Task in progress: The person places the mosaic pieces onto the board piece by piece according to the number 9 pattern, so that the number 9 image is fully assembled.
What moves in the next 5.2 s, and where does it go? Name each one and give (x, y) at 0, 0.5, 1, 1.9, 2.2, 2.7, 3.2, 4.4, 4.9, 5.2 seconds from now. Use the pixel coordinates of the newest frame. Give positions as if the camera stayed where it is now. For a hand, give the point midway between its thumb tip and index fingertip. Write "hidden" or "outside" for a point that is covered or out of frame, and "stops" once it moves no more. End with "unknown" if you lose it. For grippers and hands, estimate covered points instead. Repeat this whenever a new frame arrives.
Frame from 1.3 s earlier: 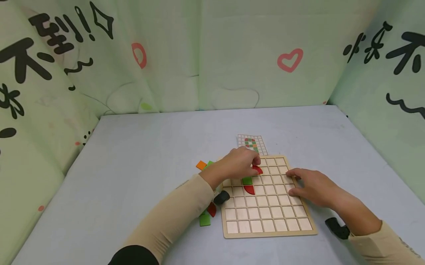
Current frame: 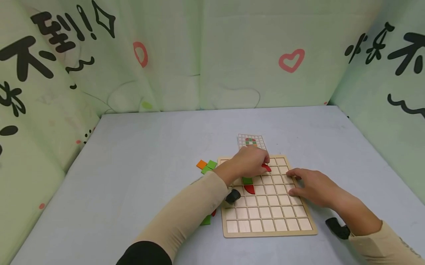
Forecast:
left hand: (271, 166) (270, 167) (270, 167) (270, 168) (271, 168) (270, 169) (269, 169) (262, 162) (254, 160) (250, 159)

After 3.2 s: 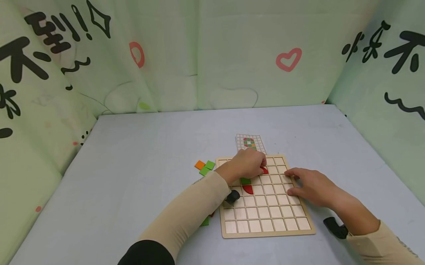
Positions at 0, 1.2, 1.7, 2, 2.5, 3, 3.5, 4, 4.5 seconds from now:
left hand: (268, 168) (260, 162) (252, 159) (248, 159) (236, 157) (225, 159) (218, 161) (217, 162) (215, 161)

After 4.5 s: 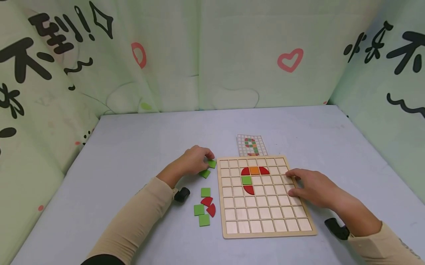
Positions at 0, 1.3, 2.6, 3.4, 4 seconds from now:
green square mosaic piece: (212, 163) (213, 162) (232, 163) (246, 168) (255, 172)
left hand: (216, 162) (218, 161) (237, 161) (251, 166) (260, 170)

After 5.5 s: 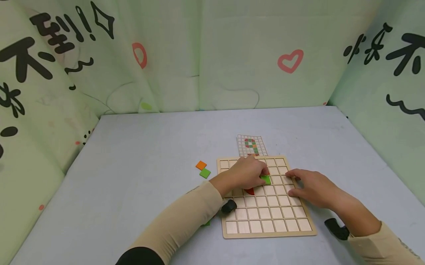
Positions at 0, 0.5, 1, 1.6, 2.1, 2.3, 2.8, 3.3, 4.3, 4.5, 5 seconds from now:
left hand: (271, 178) (272, 178) (272, 179) (273, 178) (272, 177) (272, 177) (271, 177) (269, 176) (247, 167) (242, 166) (229, 165)

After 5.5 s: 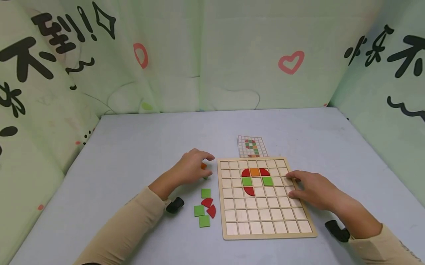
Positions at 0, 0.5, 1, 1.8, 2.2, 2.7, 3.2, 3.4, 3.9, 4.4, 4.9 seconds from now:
orange square mosaic piece: (203, 166) (203, 166) (202, 165) (203, 164) (202, 164) (203, 163) (214, 163) (222, 165) (245, 173) (255, 181) (264, 187)
left hand: (219, 165) (210, 163) (208, 164) (208, 164) (208, 163) (208, 162) (220, 163) (228, 165) (250, 172) (261, 179) (269, 183)

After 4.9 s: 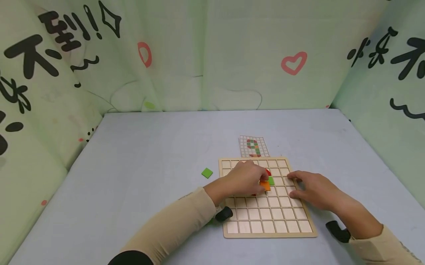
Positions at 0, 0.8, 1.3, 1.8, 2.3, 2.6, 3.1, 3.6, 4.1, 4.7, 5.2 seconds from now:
orange square mosaic piece: (265, 186) (270, 191) stops
left hand: (270, 183) (275, 190) (277, 191) (277, 191) (277, 190) (278, 189) (279, 189) (272, 185) (259, 179) (247, 174) (235, 169)

